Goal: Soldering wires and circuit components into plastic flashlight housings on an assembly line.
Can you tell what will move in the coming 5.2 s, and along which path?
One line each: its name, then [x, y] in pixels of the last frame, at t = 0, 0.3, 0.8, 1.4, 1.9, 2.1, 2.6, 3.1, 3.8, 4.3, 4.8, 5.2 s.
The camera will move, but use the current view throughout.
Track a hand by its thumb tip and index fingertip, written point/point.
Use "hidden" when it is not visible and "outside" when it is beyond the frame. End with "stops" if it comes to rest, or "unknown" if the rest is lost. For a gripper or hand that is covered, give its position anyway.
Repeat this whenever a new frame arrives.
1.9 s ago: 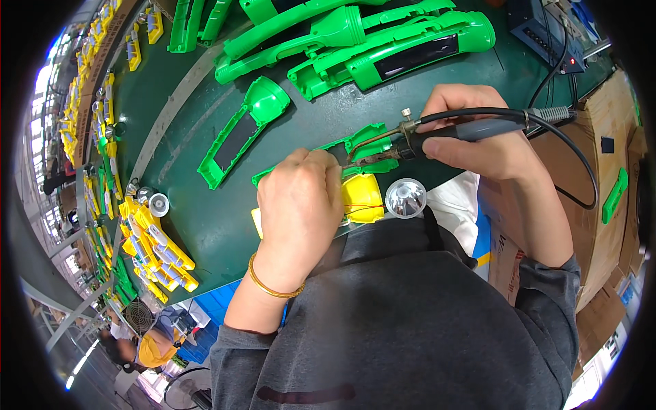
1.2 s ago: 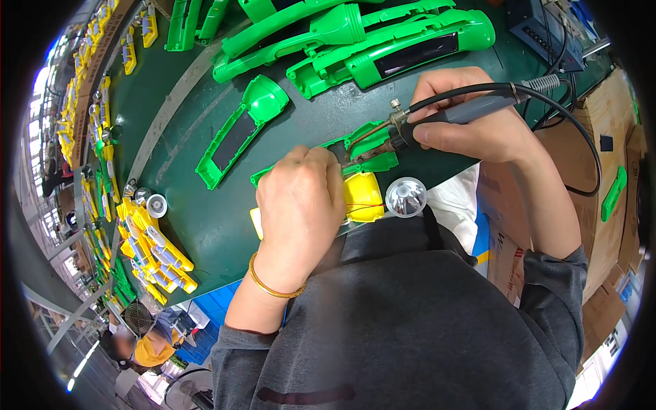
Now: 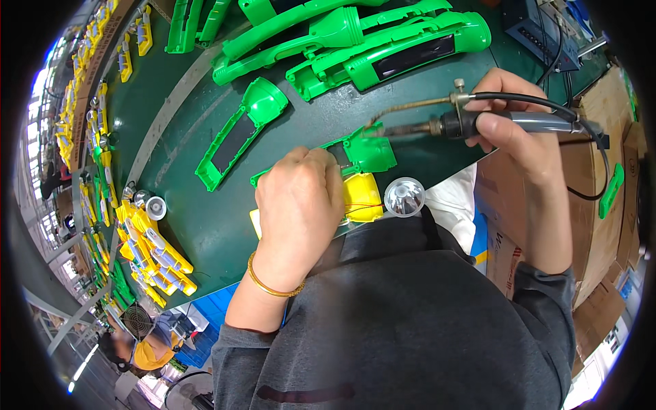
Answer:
soldering iron: [482, 124] [432, 118] [461, 114] [470, 115] [467, 101] [482, 105] [478, 103] [512, 134] [380, 155] [379, 151] [459, 189] [438, 214]
yellow flashlight housing with circuit board and reflector: [345, 202] [345, 202] [345, 202] [268, 204] [129, 102] [129, 123] stops
green flashlight shell: [342, 154] [342, 154] [342, 154] [268, 178] [119, 93] [120, 111] stops
yellow flashlight housing with circuit board and reflector: hidden hidden hidden hidden hidden [121, 247] [141, 231] [306, 193] [316, 185] [326, 178] [332, 173] [332, 173]
left hand: [328, 166]/[323, 175] [327, 167]/[323, 174] [286, 149]/[283, 133] [256, 224]/[249, 186] [139, 115]/[116, 106] [178, 201]/[149, 189] [153, 242]/[139, 243] [285, 222]/[266, 189] [306, 197]/[279, 177] [333, 195]/[332, 191] [330, 187]/[327, 183] [334, 191]/[330, 186]
right hand: [470, 133]/[467, 120] [443, 106]/[422, 108] [478, 113]/[458, 109] [481, 109]/[468, 99] [487, 109]/[471, 93] [498, 108]/[482, 96] [494, 106]/[478, 96] [535, 139]/[515, 115] [395, 147]/[378, 140] [394, 145]/[377, 136] [472, 197]/[468, 170] [428, 221]/[436, 203]

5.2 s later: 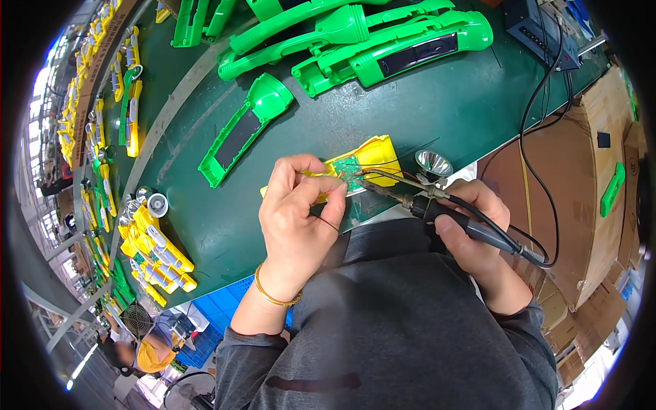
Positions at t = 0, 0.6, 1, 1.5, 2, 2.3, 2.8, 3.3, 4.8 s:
soldering iron: [447, 214] [445, 211] [442, 177] [376, 145] [392, 148] [474, 160] [462, 189] [477, 182] [528, 133]
green flashlight shell: [243, 129] [243, 129] [243, 129] [243, 129] [243, 129] [243, 129] [243, 129] [243, 129] [325, 126]
left hand: [340, 191]/[336, 186] [339, 189]/[334, 188] [339, 188]/[336, 187] [272, 217]/[265, 209] [335, 195]/[338, 188] [337, 190]/[335, 185] [343, 188]/[338, 184] [349, 186]/[343, 185] [393, 169]/[397, 162]
right hand: [437, 222]/[444, 203] [436, 218]/[446, 201] [433, 181]/[434, 165] [378, 139]/[367, 128] [402, 141]/[381, 127] [490, 164]/[470, 137] [452, 201]/[456, 180] [468, 190]/[473, 168] [544, 131]/[526, 119]

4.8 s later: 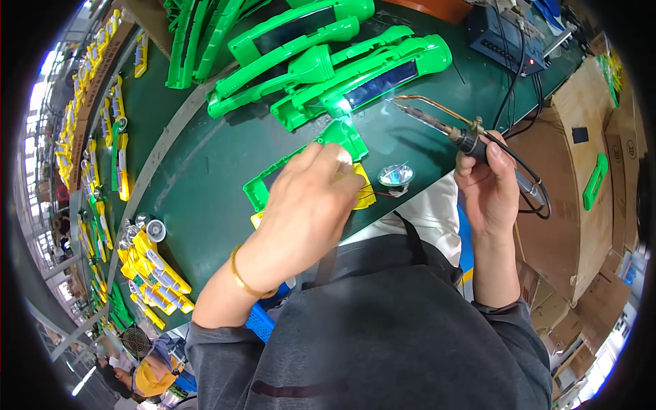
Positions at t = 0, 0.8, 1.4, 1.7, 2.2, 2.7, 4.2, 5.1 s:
soldering iron: [478, 150] [371, 119] [388, 157] [373, 177] [367, 175] [367, 174] [328, 177] [343, 180]
green flashlight shell: [292, 165] [327, 179] stops
left hand: [350, 199]/[352, 193] [276, 194]/[273, 184] [274, 207]/[273, 202] [278, 205]/[277, 208] [278, 203]/[276, 209] [277, 204]/[274, 211] [272, 203]/[271, 209] [267, 207]/[267, 206]
right hand: [493, 146]/[476, 136] [368, 115]/[356, 109] [376, 157]/[377, 148] [365, 185]/[365, 173] [357, 187]/[357, 174] [356, 185]/[356, 173] [332, 180]/[326, 165] [350, 183]/[346, 164]

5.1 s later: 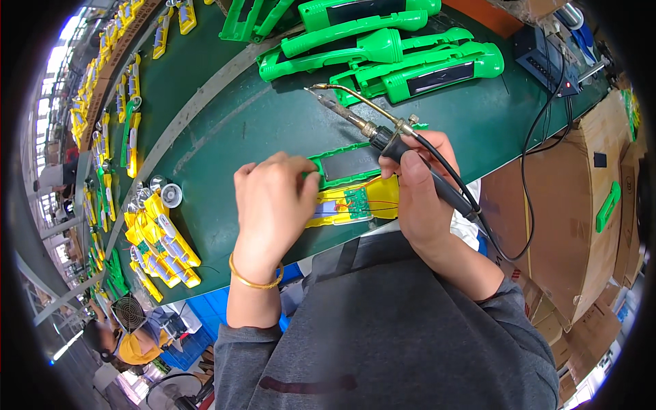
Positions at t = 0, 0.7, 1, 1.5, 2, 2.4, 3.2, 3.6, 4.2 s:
soldering iron: [401, 152] [452, 150] [447, 182] [475, 157] [449, 169] [449, 168] [513, 176] [498, 156] [481, 160]
left hand: [308, 177]/[306, 177] [364, 203]/[368, 188] [373, 198]/[375, 191] [386, 182]/[386, 175] [372, 181]/[374, 177] [376, 177]/[372, 174] [365, 188]/[371, 189] [369, 190]/[374, 191] [369, 192]/[372, 193]
right hand: [409, 154]/[404, 138] [466, 160]/[459, 138] [442, 187]/[452, 166] [483, 164]/[474, 145] [454, 177]/[441, 149] [460, 175]/[444, 149] [509, 176]/[507, 158] [477, 168]/[479, 151] [464, 174]/[468, 160]

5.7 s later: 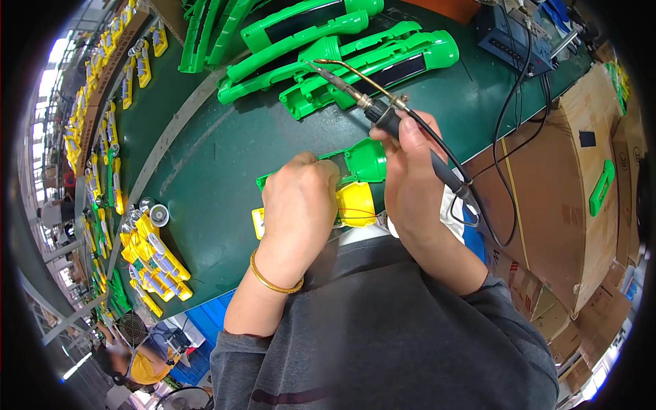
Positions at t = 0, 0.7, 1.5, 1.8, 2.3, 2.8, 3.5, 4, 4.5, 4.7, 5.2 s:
soldering iron: [395, 125] [404, 134] [376, 155] [423, 162] [424, 162] [387, 158] [396, 161] [348, 153] [326, 162] stops
left hand: [325, 179]/[325, 185] [327, 181]/[329, 180] [307, 190]/[306, 181] [301, 191]/[302, 189] [299, 188]/[298, 194] [302, 189]/[299, 194] [300, 192]/[298, 196] [299, 193]/[301, 190] [300, 196]/[301, 196] [300, 198]/[302, 196] [300, 202]/[303, 197]
right hand: [409, 121]/[394, 113] [413, 131]/[399, 119] [391, 154]/[375, 144] [438, 164]/[423, 147] [410, 169]/[416, 152] [364, 175]/[368, 159] [377, 171]/[380, 153] [360, 153]/[347, 141] [333, 161]/[326, 147] [331, 162]/[324, 146] [328, 164]/[321, 149]

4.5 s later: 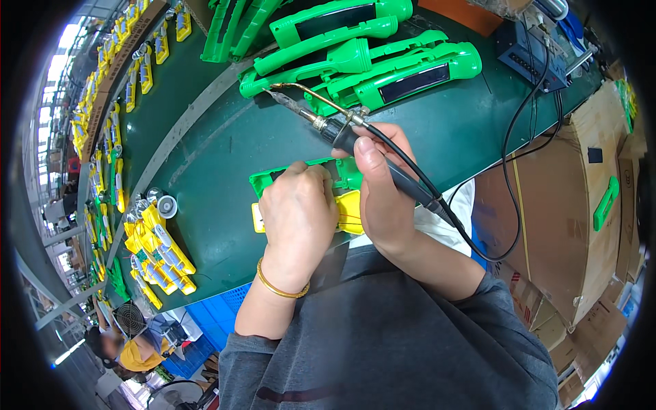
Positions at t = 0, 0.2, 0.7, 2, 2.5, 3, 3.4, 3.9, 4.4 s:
soldering iron: [356, 143] [355, 144] [354, 147] [444, 126] [452, 115] [470, 138] [458, 137] [456, 120] [461, 129]
yellow flashlight housing with circuit board and reflector: [342, 212] [342, 212] [342, 212] [313, 225] [159, 125] [155, 124] stops
green flashlight shell: [324, 172] [324, 172] [324, 172] [316, 197] [151, 115] [147, 118] stops
pair of yellow flashlight housings: hidden hidden hidden hidden [173, 21] [173, 21] [184, 23] [166, 84] [192, 180]
left hand: [321, 183]/[322, 184] [321, 186]/[323, 185] [321, 190]/[324, 185] [297, 231]/[290, 197] [165, 149]/[144, 129] [172, 69]/[149, 70] [211, 15]/[180, 23] [204, 102]/[176, 84] [224, 211]/[199, 180]
right hand: [364, 141]/[354, 130] [362, 141]/[352, 129] [359, 144]/[349, 132] [459, 133]/[450, 114] [465, 118]/[454, 108] [482, 139]/[473, 129] [468, 138]/[463, 133] [473, 124]/[460, 114] [477, 130]/[465, 121]

